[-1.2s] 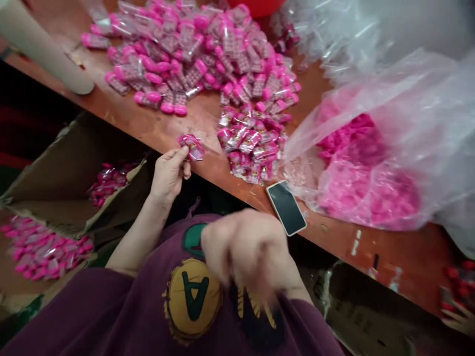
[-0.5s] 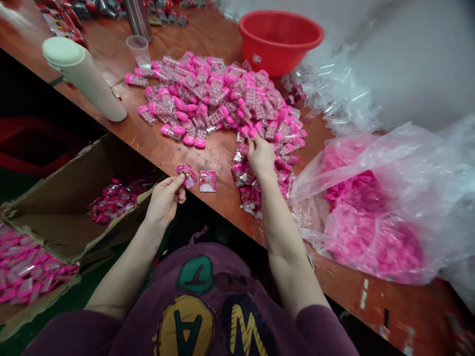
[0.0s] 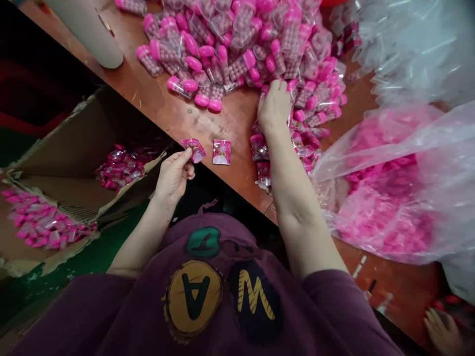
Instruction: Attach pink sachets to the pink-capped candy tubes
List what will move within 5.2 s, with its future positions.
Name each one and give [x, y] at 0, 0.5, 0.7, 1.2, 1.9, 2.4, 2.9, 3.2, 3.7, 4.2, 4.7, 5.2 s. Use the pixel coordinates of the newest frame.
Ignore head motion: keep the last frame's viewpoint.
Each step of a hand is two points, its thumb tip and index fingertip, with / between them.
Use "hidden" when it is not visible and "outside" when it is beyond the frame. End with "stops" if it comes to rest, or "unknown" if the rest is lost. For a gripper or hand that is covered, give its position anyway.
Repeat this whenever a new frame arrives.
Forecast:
pink printed sachet: [194, 149] [204, 157] [214, 158] [236, 174] [252, 192] [242, 178] [246, 176] [244, 174] [241, 175] [240, 176] stops
pink-capped candy tube: hidden hidden [246, 173] [252, 191] [270, 205] [266, 204] [260, 200] [258, 200] [257, 200] [256, 201] [254, 200] [259, 201]
left hand: [194, 147]/[189, 156] [204, 153]/[198, 162] [216, 158]/[208, 168] [237, 171]/[232, 178] [248, 190]/[244, 195] [243, 175]/[239, 185] [245, 174]/[239, 185] [243, 171]/[237, 184] [240, 171]/[235, 183] [238, 173]/[235, 182] [238, 174]/[234, 184] [238, 176]/[236, 187]

